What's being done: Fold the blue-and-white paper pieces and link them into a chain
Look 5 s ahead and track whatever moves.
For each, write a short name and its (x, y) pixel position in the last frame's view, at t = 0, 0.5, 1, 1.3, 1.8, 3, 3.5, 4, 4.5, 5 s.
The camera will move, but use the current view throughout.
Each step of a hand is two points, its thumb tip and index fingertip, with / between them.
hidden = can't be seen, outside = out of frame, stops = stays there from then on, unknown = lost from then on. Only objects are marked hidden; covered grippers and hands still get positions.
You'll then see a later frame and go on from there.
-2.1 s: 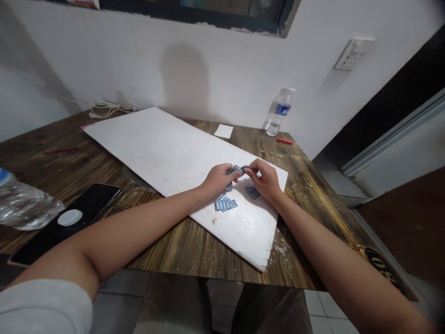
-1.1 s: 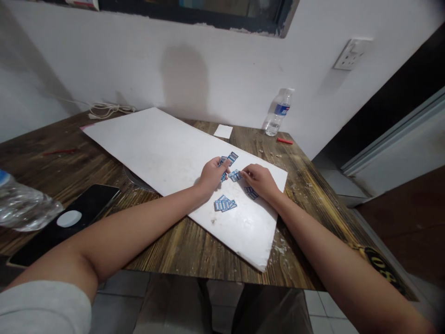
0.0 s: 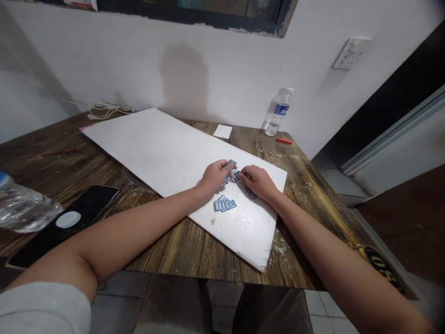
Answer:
bunch of blue-and-white paper pieces: (230, 165) (235, 170) (239, 171) (236, 174) (234, 174) (235, 169) (238, 173) (235, 168) (230, 163) (232, 164)
left hand: (233, 164)/(235, 168) (240, 170)/(238, 177) (238, 168)/(238, 177) (234, 165)/(237, 169) (233, 168)/(236, 168) (238, 174)/(235, 165) (244, 179)/(245, 176) (241, 172)/(236, 169) (233, 166)/(231, 164) (235, 169)/(234, 168)

